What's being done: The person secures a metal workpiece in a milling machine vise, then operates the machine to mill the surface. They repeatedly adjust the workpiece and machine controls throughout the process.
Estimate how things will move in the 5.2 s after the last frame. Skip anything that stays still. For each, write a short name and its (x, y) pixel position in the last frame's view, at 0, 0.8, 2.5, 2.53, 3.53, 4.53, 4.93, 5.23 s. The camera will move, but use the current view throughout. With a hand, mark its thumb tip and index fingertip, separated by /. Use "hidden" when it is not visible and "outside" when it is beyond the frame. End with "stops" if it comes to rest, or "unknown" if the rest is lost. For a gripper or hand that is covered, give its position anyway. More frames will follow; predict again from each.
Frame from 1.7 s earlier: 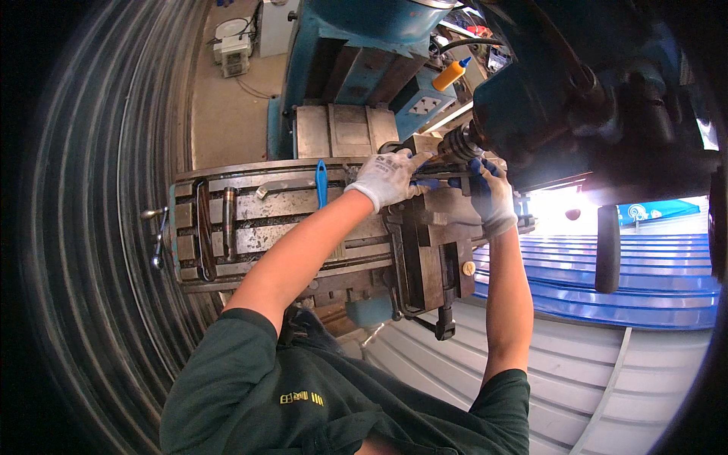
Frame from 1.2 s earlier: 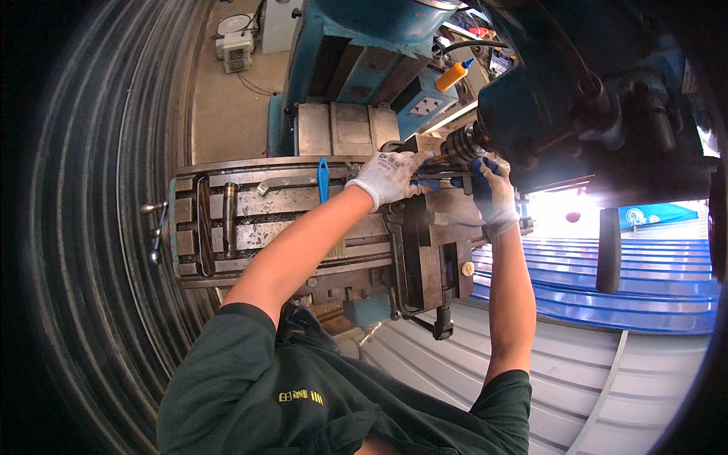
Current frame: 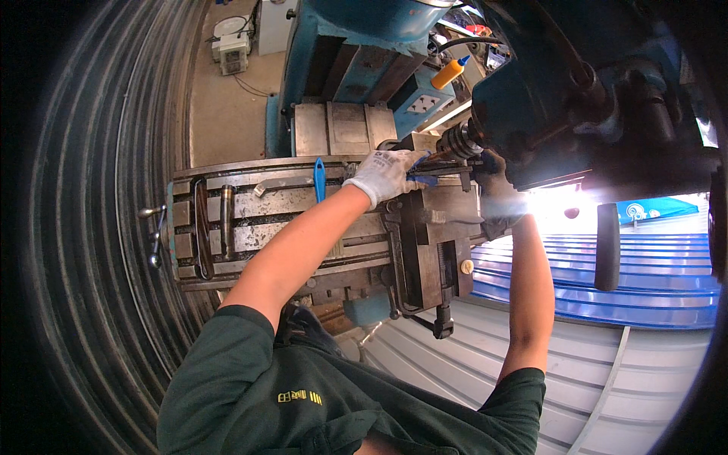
right hand: (475, 175)/(477, 157) (479, 176)/(476, 166) (481, 167)/(474, 165) (481, 168)/(474, 166) (478, 172)/(476, 163) (498, 169)/(488, 159) (484, 178)/(480, 165) (481, 179)/(484, 163)

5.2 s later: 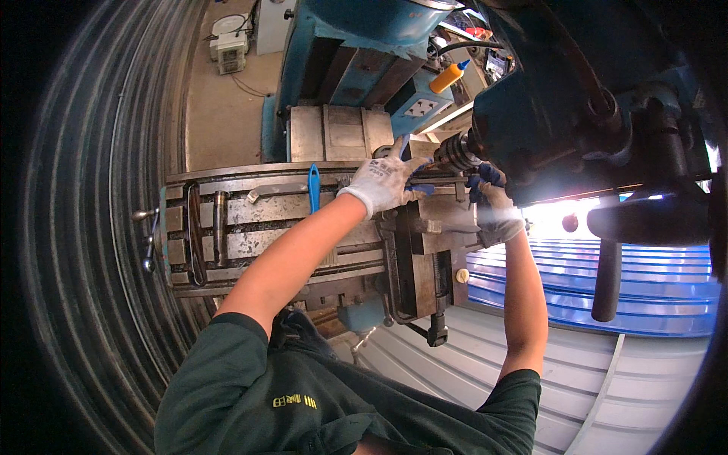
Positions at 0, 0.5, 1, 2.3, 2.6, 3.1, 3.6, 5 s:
long metal workpiece: (430, 179) (434, 179) (434, 180) (435, 180) (405, 162) (409, 167) (433, 179) (430, 180)
left hand: (424, 194)/(425, 159) (429, 197)/(423, 162) (427, 198)/(422, 159) (423, 195)/(420, 167) (405, 184)/(403, 159) (407, 184)/(404, 158) (425, 193)/(423, 157) (424, 195)/(416, 162)
right hand: (482, 189)/(485, 173) (488, 184)/(488, 180) (489, 184)/(488, 179) (482, 187)/(478, 180) (462, 163)/(461, 153) (461, 171)/(461, 166) (473, 184)/(471, 178) (527, 244)/(528, 233)

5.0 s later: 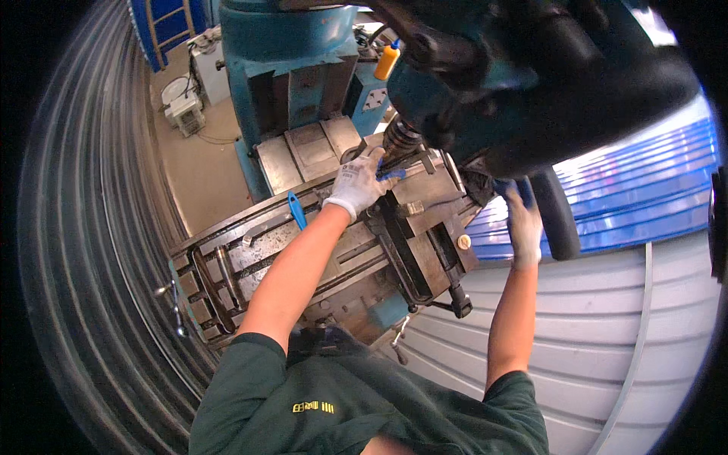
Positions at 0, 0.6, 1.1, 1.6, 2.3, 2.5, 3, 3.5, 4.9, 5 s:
long metal workpiece: (398, 164) (377, 160) (380, 162) (382, 161) (385, 151) (388, 154) (396, 161) (402, 163) (393, 163) (393, 163)
vise crank handle: (438, 305) (422, 306) (479, 333) (451, 303) (421, 331) (425, 333) (438, 331) (444, 340) (457, 335) (459, 336)
left hand: (397, 180)/(379, 152) (386, 173)/(360, 145) (392, 175)/(372, 145) (388, 176)/(370, 153) (383, 173)/(353, 143) (386, 180)/(369, 153) (398, 176)/(388, 144) (399, 177)/(387, 145) (443, 341)/(441, 339) (446, 340)/(441, 340)
right hand: (511, 189)/(509, 177) (413, 305)/(414, 304) (481, 360)/(485, 333) (457, 285)/(454, 286) (417, 328)/(404, 325) (417, 344)/(399, 345) (422, 338)/(406, 344) (427, 349)/(415, 345) (429, 360)/(419, 360) (432, 359)/(422, 357)

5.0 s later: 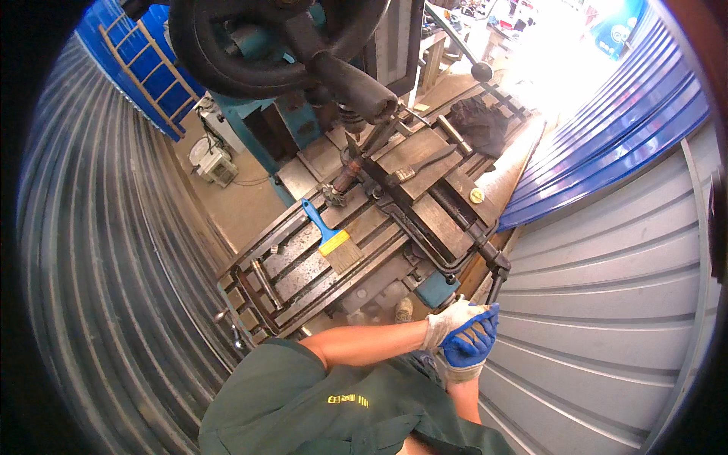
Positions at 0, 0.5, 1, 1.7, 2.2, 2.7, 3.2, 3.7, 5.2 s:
vise crank handle: (493, 296) (493, 293) (496, 302) (511, 242) stops
left hand: (488, 306)/(481, 306) (486, 301)/(489, 300) (481, 318)/(470, 301) (382, 168)/(350, 144) (386, 176)/(357, 153) stops
right hand: (475, 329)/(464, 329) (481, 321)/(473, 313) (483, 321)/(474, 318) (428, 112)/(424, 101) (426, 104)/(426, 105) (443, 104)/(438, 94) (437, 97)/(433, 91) (439, 101)/(435, 98) (430, 108)/(428, 106)

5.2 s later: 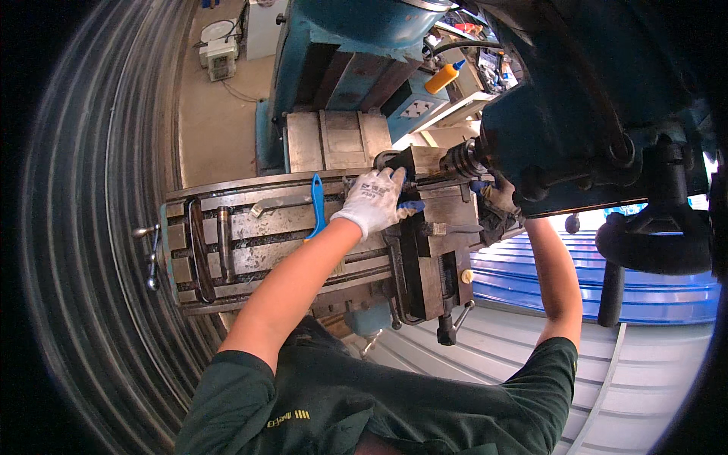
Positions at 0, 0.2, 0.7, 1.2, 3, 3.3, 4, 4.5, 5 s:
short steel cylinder bar: hidden hidden hidden hidden (483, 213) (483, 213) (474, 127) (459, 107) (448, 112)
left hand: (412, 214)/(396, 169) (413, 212)/(396, 167) (413, 213)/(395, 169) (414, 209)/(396, 166) (390, 197)/(384, 160) (427, 232)/(440, 199) (457, 174)/(455, 154) (463, 175)/(464, 159) (457, 177)/(459, 160)
right hand: (483, 180)/(478, 173) (484, 180)/(478, 172) (513, 166)/(506, 158) (479, 179)/(481, 166) (483, 154)/(486, 132) (482, 200)/(482, 197) (460, 137)/(462, 129) (444, 122)/(443, 107) (438, 126)/(437, 114)

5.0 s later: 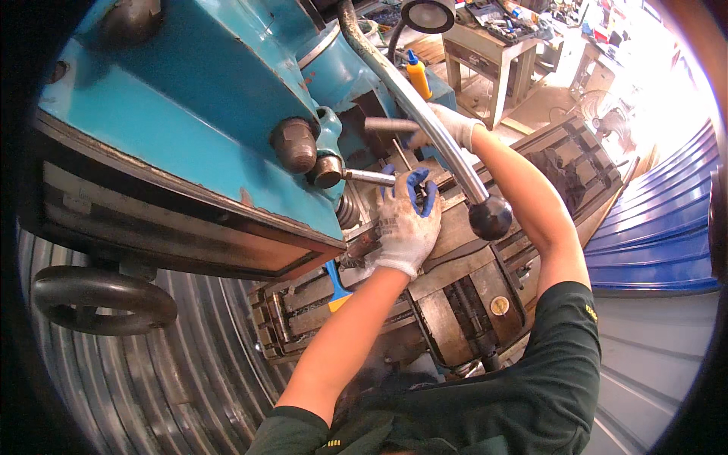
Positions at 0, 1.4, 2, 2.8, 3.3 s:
short steel cylinder bar: (402, 125) (394, 95) (358, 100) (366, 101) (375, 120)
right hand: (412, 143)/(414, 127) (404, 117)/(391, 113) (367, 110)/(341, 100) (364, 106)/(352, 103) (369, 107)/(371, 110)

